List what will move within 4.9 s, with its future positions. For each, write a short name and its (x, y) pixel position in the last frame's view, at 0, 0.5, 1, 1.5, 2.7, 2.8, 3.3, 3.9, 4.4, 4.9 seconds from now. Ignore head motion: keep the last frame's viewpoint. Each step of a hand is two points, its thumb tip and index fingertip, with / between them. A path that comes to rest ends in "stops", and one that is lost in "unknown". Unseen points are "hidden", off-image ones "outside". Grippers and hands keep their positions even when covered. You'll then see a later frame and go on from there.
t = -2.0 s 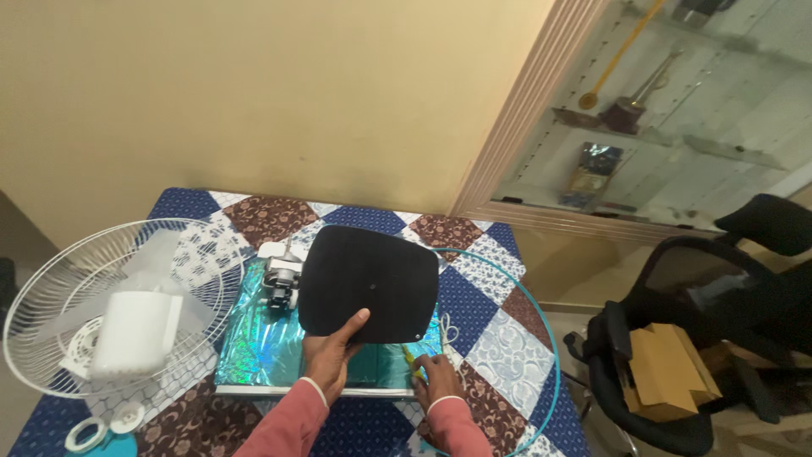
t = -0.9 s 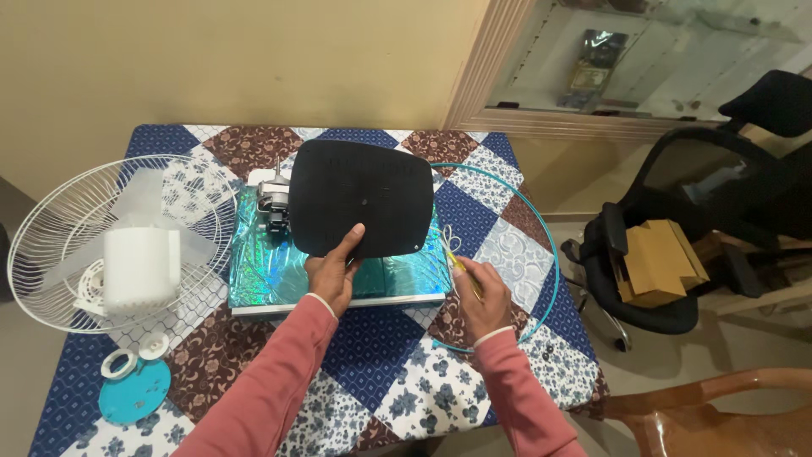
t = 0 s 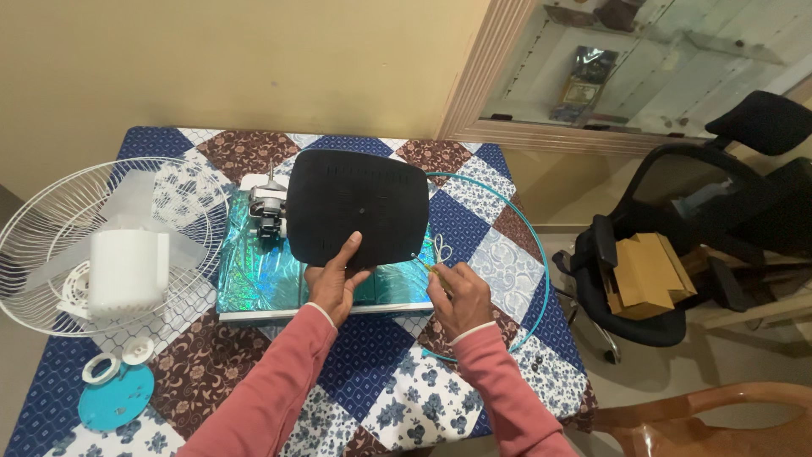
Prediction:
right hand: (432, 278)/(434, 267) (430, 269)/(432, 261) (425, 261)/(436, 269) (424, 267)/(441, 281) (444, 276)/(441, 270) (423, 270)/(435, 274) (445, 276)/(442, 266) (427, 269)/(445, 271) (420, 268)/(435, 277) (427, 270)/(440, 263)

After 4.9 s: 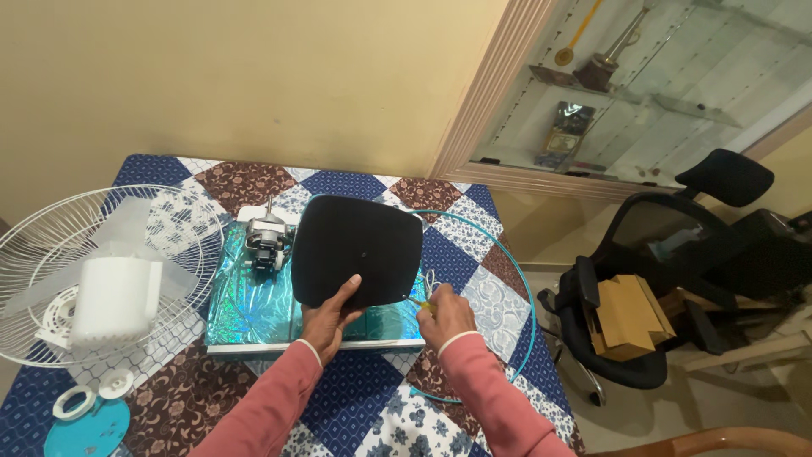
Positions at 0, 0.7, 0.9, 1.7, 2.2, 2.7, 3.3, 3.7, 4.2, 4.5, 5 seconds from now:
right hand: (424, 308)/(437, 302) (418, 305)/(441, 302) (434, 313)/(437, 304) (412, 311)/(428, 325) (411, 306)/(429, 308) (410, 305)/(424, 308) (410, 305)/(422, 304) (411, 302)/(426, 313) (418, 296)/(426, 311) (421, 299)/(421, 321) (437, 308)/(425, 327)

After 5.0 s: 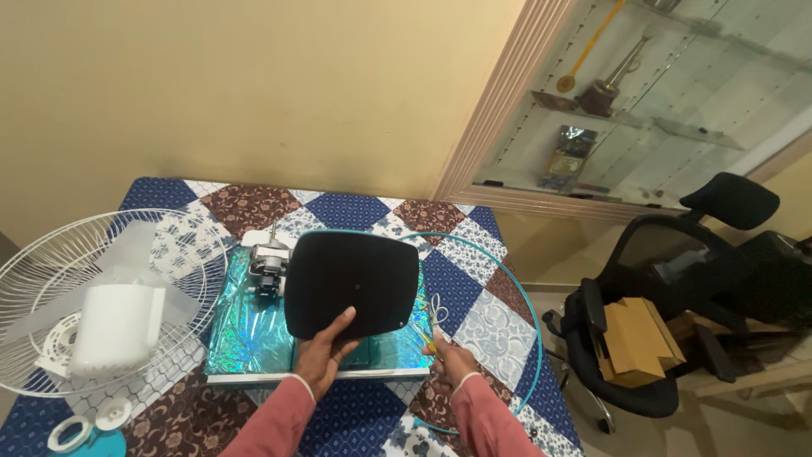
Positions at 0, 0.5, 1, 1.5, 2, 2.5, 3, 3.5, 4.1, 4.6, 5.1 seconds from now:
teal fan body with black base: (351, 283) (355, 302) (357, 308) (356, 318) (347, 324) stops
yellow screwdriver: (429, 344) (421, 350) (405, 343) stops
small screw with black rubber foot: hidden hidden hidden hidden hidden hidden hidden hidden (427, 386) (343, 373) (315, 388)
left hand: (350, 316)/(336, 303) (345, 335)/(335, 328) (347, 340)/(330, 332) (342, 347)/(331, 341) (325, 353)/(320, 371) (391, 400)/(390, 407) (422, 419)/(422, 422) (413, 420)/(411, 423) (427, 402)/(427, 393) (340, 374)/(341, 373) (312, 385)/(319, 393)
right hand: (439, 333)/(426, 353) (420, 367)/(424, 344) (413, 368)/(421, 339) (429, 388)/(428, 375) (484, 446)/(481, 438) (531, 451)/(527, 438) (518, 444)/(518, 437) (513, 451)/(512, 443) (429, 389)/(425, 382) (356, 373)/(350, 365) (325, 390)/(320, 381)

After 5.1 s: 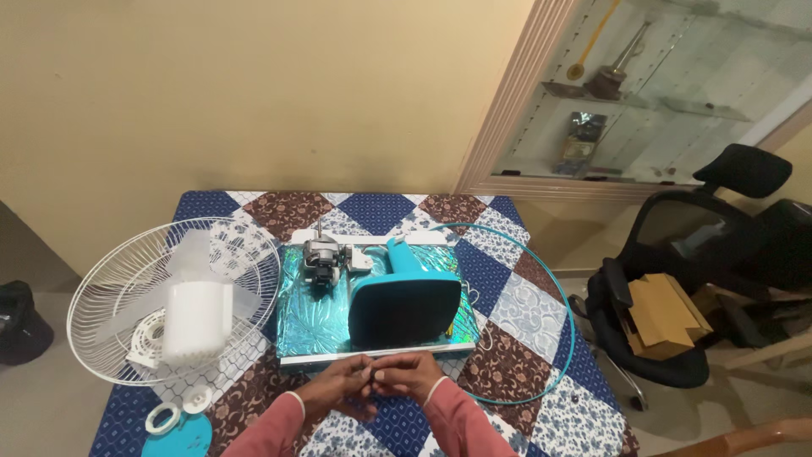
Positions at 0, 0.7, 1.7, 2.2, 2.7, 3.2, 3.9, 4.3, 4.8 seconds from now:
teal fan body with black base: (403, 305) (401, 300) (419, 296) (418, 297) (414, 295) stops
yellow screwdriver: (450, 330) (450, 330) hidden hidden hidden hidden (452, 333) (459, 327) (490, 302)
small screw with black rubber foot: (372, 371) (384, 327) (376, 273) (377, 275) (375, 272) (375, 272) hidden hidden hidden
left hand: (371, 368)/(376, 375) (360, 304)/(352, 285) (373, 288)/(370, 284) (374, 286)/(370, 287) (371, 280)/(364, 286) (375, 277)/(368, 265) (359, 281)/(354, 269) (363, 281)/(358, 270) (360, 269)/(354, 249)
right hand: (382, 372)/(374, 364) (390, 328)/(385, 322) (380, 278)/(376, 267) (383, 276)/(380, 267) (379, 275)/(387, 268) (379, 275)/(385, 269) (452, 324)/(454, 315) (449, 328)/(453, 319) (499, 311)/(496, 298)

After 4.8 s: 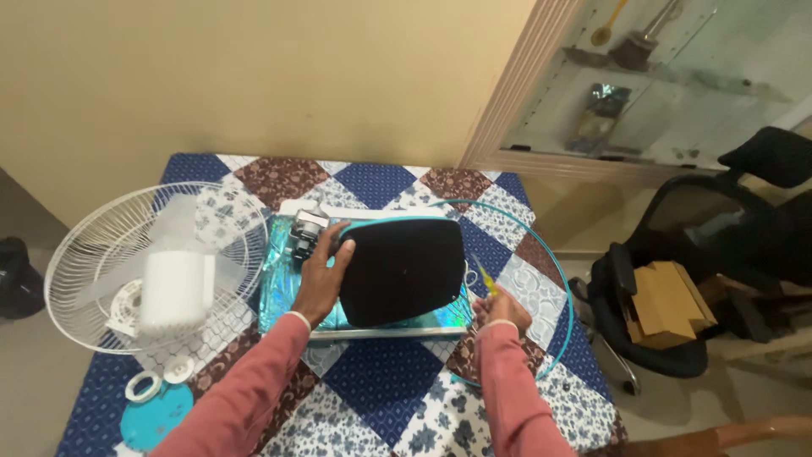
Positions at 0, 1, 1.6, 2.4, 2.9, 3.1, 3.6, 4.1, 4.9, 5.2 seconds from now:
yellow screwdriver: (488, 282) (391, 258) (389, 254) (385, 250) (384, 247) (380, 249) (386, 249) (382, 247) (386, 252) (390, 253)
left hand: (352, 241)/(348, 219) (363, 247)/(361, 228) (365, 248)/(361, 227) (370, 248)/(365, 228) stops
right hand: (499, 291)/(496, 278) (402, 268)/(399, 253) (395, 260)/(397, 251) (384, 259)/(403, 265) (381, 255)/(397, 249) (381, 254)/(393, 260) (380, 255)/(403, 246) (384, 249)/(406, 266) (385, 255)/(404, 272) (389, 259)/(408, 253)

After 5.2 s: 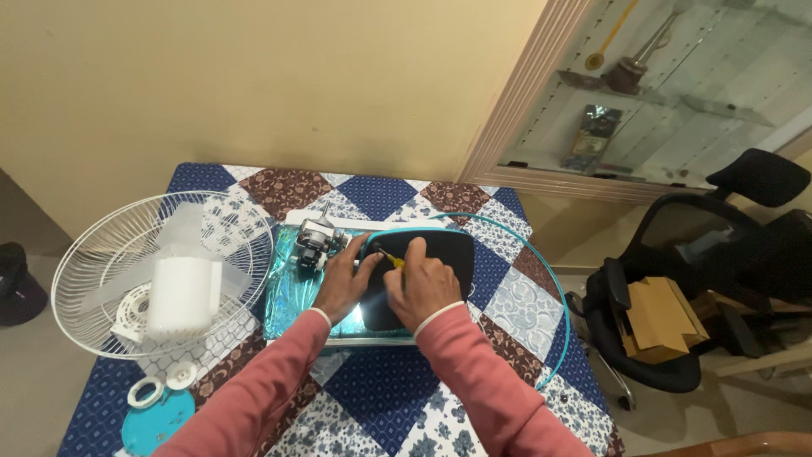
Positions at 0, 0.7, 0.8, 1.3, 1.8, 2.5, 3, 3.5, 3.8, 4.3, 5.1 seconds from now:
right hand: (396, 267)/(413, 262) (394, 258)/(398, 273) (394, 258)/(400, 270) (390, 267)/(401, 276) (387, 268)/(401, 281) (393, 273)/(406, 271) (390, 272)/(402, 282) (403, 260)/(395, 285) (391, 270)/(405, 268) (391, 273)/(403, 280) (396, 263)/(394, 282)

